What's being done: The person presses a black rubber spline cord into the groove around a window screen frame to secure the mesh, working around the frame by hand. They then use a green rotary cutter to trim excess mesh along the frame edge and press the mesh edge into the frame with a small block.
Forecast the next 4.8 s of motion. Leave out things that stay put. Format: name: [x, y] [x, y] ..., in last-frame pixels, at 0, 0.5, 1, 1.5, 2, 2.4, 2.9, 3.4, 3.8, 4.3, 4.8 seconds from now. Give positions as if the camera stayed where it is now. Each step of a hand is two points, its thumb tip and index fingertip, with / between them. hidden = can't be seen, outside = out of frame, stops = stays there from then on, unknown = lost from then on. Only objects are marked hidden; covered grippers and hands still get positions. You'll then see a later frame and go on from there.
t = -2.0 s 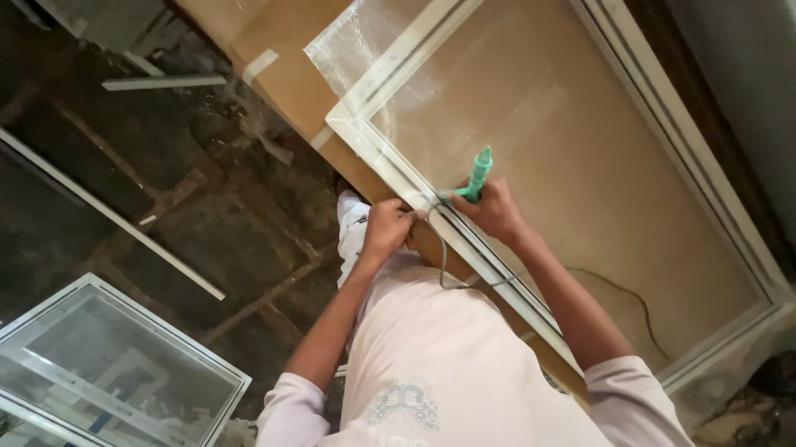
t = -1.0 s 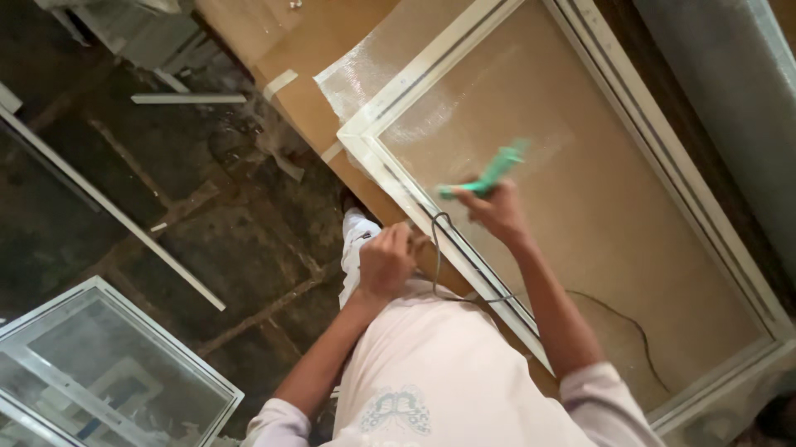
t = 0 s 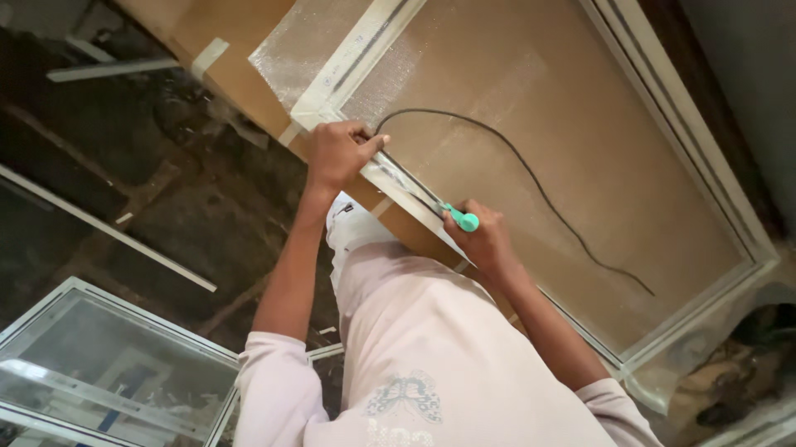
green spline roller tool: [461, 219] [443, 209] [472, 218] [477, 206] [451, 146] [496, 168] [497, 151] [455, 211] [539, 198] [642, 257] [646, 270]
black rubber spline cord: [504, 139] [499, 137] [511, 151] [508, 139] [490, 128] [486, 126] [422, 129] [523, 214] [465, 162] [549, 167] [526, 148]
left hand: [386, 140]/[369, 140] [388, 145]/[371, 147] [382, 140]/[366, 138] [395, 122]/[380, 122] [404, 121]/[391, 117] [399, 121]/[388, 112] [389, 133]/[393, 131] [407, 141]/[401, 128] [359, 97]/[361, 92] [413, 154]/[409, 142] [403, 136]/[400, 128]
right hand: [445, 214]/[458, 214] [423, 198]/[439, 199] [450, 218]/[471, 229] [462, 212]/[474, 211] [429, 166]/[446, 166] [468, 193]/[486, 186] [456, 149]/[472, 134] [435, 240]/[436, 228] [500, 206]/[498, 204] [596, 249]/[602, 237] [591, 252]/[598, 236]

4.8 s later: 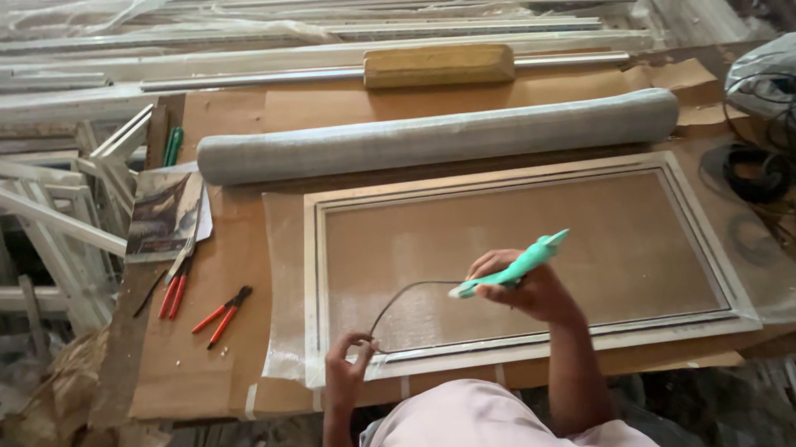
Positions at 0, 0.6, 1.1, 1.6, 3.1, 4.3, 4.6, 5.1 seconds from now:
green spline roller tool: [514, 269] [452, 313] [461, 290] [504, 271] [595, 249] [589, 234] stops
black rubber spline cord: [419, 283] [398, 332] [394, 312] [397, 303] [372, 305] [288, 333] [267, 326] [199, 383]
left hand: [376, 343]/[371, 341] [359, 325]/[336, 333] [364, 328]/[349, 330] [324, 326]/[319, 325] [268, 354]/[264, 350] [238, 368]/[239, 367] [233, 377]/[222, 376] [169, 415]/[156, 414]
right hand: [480, 292]/[476, 282] [429, 340]/[428, 328] [433, 310]/[435, 308] [470, 287]/[470, 283] [556, 267]/[564, 257] [547, 233]/[562, 225] stops

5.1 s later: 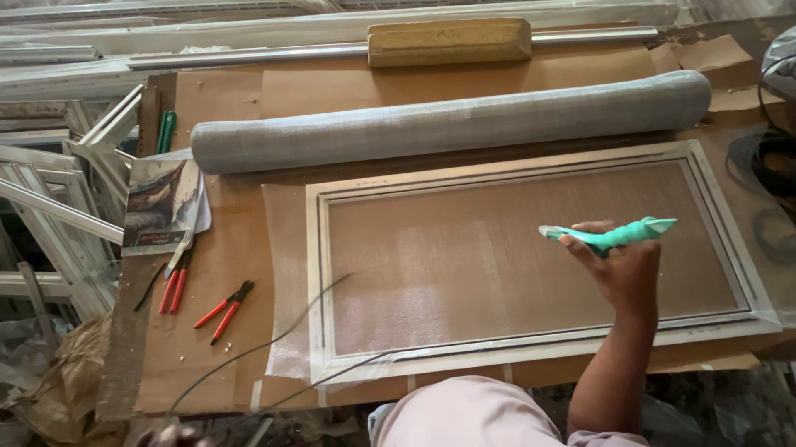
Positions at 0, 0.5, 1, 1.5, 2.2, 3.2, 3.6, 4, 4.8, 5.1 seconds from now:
green spline roller tool: [609, 238] [589, 235] [466, 286] [389, 376] [382, 368] [443, 339] [450, 338] [438, 353] [436, 350] [463, 302]
black rubber spline cord: [205, 376] [300, 404] [303, 326] [294, 334] [320, 337] [318, 352] [359, 340] [363, 341] [202, 404] [240, 405]
left hand: [176, 409]/[163, 407] [178, 418]/[160, 420] [301, 360]/[292, 346] [282, 352]/[276, 345] [315, 345]/[314, 340] [321, 359]/[317, 358] [355, 346]/[353, 344] [354, 346]/[355, 345] [216, 400]/[225, 392] [242, 396]/[230, 388]
right hand: [565, 237]/[580, 228] [548, 237]/[562, 226] [462, 303]/[469, 291] [413, 381]/[411, 370] [411, 372]/[399, 362] [428, 380]/[410, 371] [421, 377]/[406, 367] [418, 391]/[401, 381] [418, 380]/[403, 369] [435, 326]/[434, 318]

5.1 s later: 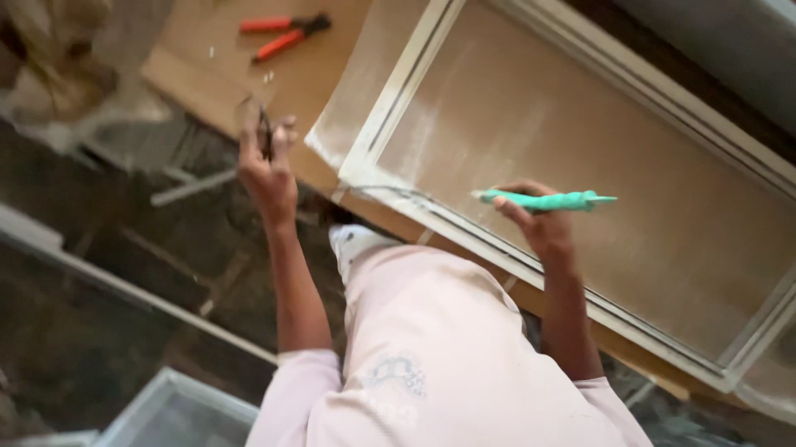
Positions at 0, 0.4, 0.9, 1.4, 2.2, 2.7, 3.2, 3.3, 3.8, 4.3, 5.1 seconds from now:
green spline roller tool: [541, 201] [520, 197] [497, 218] [473, 167] [472, 181] [456, 171] [442, 167] [453, 170] [437, 158] [402, 142] [500, 134]
black rubber spline cord: [266, 139] [230, 142] [137, 125] [262, 286] [415, 222] [426, 224] [429, 224] [430, 222] [430, 220] [428, 223] [389, 227]
left hand: [272, 132]/[263, 115] [125, 104]/[126, 73] [94, 108]/[102, 92] [219, 248]/[202, 259] [413, 242]/[405, 239] [422, 244]/[420, 241] [426, 238]/[425, 233] [426, 237]/[425, 232] [424, 237]/[427, 231] [423, 240]/[424, 234] [375, 246]/[365, 240]
right hand: [495, 203]/[497, 194] [482, 199]/[482, 192] [470, 215]/[473, 203] [446, 191]/[448, 183] [450, 199]/[451, 193] [435, 194]/[439, 187] [429, 193]/[435, 188] [433, 194]/[441, 189] [421, 184]/[435, 181] [391, 172]/[400, 168] [462, 150]/[461, 147]

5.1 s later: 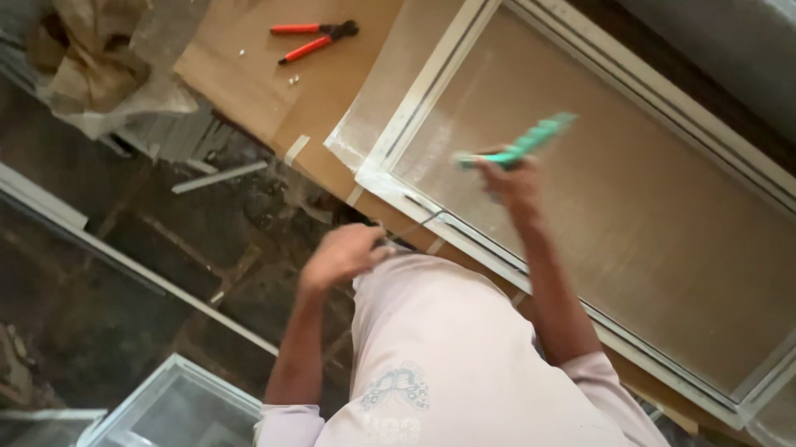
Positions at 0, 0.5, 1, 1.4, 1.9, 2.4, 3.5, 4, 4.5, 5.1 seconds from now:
green spline roller tool: [517, 148] [627, 244] [610, 242] [530, 227] [484, 230] [475, 226] [477, 228] [466, 223] [438, 201] [424, 184]
black rubber spline cord: [404, 231] [340, 159] [304, 87] [315, 118] [324, 122] [320, 125] [322, 133] [318, 131] [299, 116] [305, 85]
left hand: [390, 249]/[380, 242] [360, 108]/[365, 97] [225, 14]/outside [391, 147]/[362, 154] [401, 173]/[388, 175] [381, 164]/[366, 160] [381, 166]/[371, 165] [379, 165]/[368, 164] [377, 165]/[364, 162] [376, 181]/[360, 151]
right hand: [480, 161]/[479, 158] [587, 237]/[585, 233] [570, 237]/[567, 231] [500, 232]/[500, 221] [467, 233]/[471, 224] [461, 230]/[469, 225] [455, 223]/[469, 222] [444, 216]/[458, 216] [415, 198]/[431, 198] [401, 187]/[418, 185]

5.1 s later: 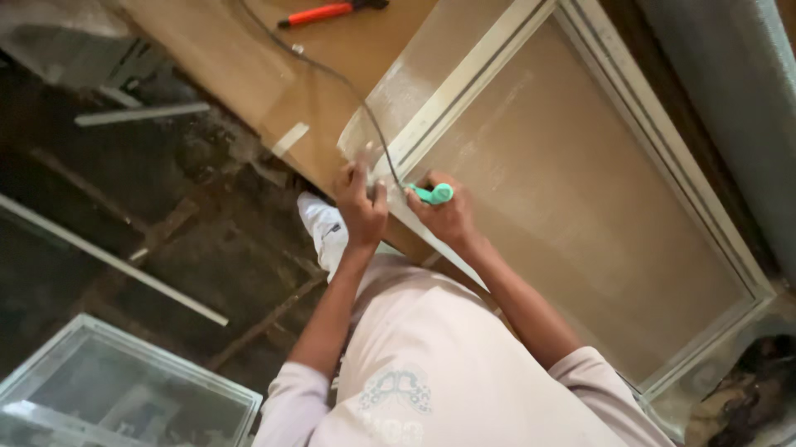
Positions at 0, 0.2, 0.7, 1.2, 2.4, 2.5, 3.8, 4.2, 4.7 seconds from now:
green spline roller tool: [432, 195] [449, 211] [424, 204] [542, 316] [507, 247] [473, 243] [473, 239] [476, 239] [461, 249]
left hand: [381, 184]/[368, 150] [380, 182]/[365, 147] [374, 183]/[358, 147] [346, 181]/[327, 155] [330, 121]/[328, 120] [336, 129]/[333, 130] [350, 113]/[351, 111] [363, 100]/[359, 109] [349, 127]/[348, 123]
right hand: [407, 194]/[425, 195] [422, 205]/[441, 209] [411, 205]/[425, 204] [529, 307]/[537, 307] [483, 236]/[479, 222] [450, 234]/[447, 220] [463, 222]/[456, 213] [464, 223]/[456, 215] [442, 228]/[440, 225]

